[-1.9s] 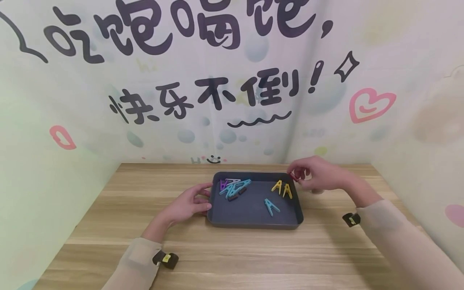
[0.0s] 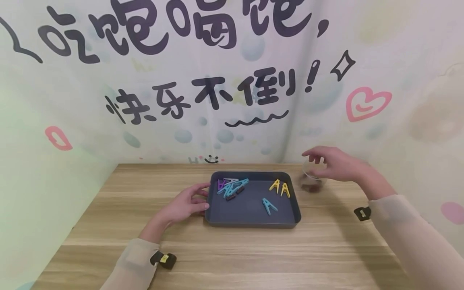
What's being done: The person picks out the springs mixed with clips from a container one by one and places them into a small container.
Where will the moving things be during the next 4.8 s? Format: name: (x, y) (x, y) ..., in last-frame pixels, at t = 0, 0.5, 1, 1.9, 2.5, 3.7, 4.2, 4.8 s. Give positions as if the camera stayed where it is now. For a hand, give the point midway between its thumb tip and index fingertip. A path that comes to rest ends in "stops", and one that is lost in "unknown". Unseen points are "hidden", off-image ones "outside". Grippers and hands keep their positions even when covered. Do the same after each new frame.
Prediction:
right hand: (305, 166) (286, 170) (268, 176) (248, 184) (243, 191) (243, 192) (241, 194) (239, 198)

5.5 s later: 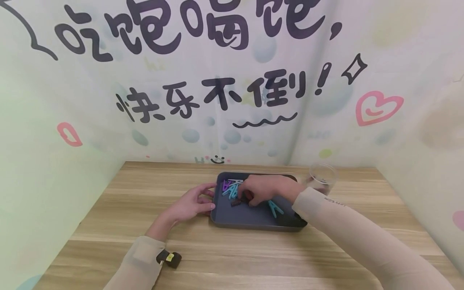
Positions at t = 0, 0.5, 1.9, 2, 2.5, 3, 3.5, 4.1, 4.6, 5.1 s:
small dark spring: hidden hidden (275, 182) (278, 180) (295, 175) (312, 170) (326, 168) hidden hidden hidden
right hand: (243, 202) (248, 200) (275, 185) (278, 184) (294, 178) (311, 174) (324, 172) (311, 170) (286, 183) (259, 206)

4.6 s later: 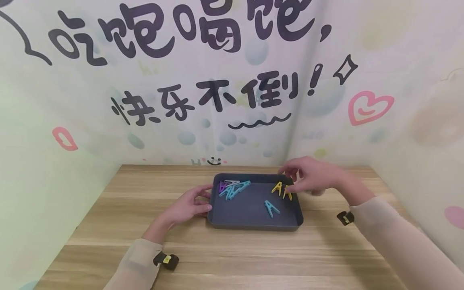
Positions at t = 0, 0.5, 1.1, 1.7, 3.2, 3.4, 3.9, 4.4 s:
small dark spring: hidden hidden hidden hidden (245, 222) (246, 218) (253, 207) (267, 197)
right hand: (281, 183) (255, 206) (242, 228) (243, 231) (244, 224) (246, 221) (251, 211) (266, 200)

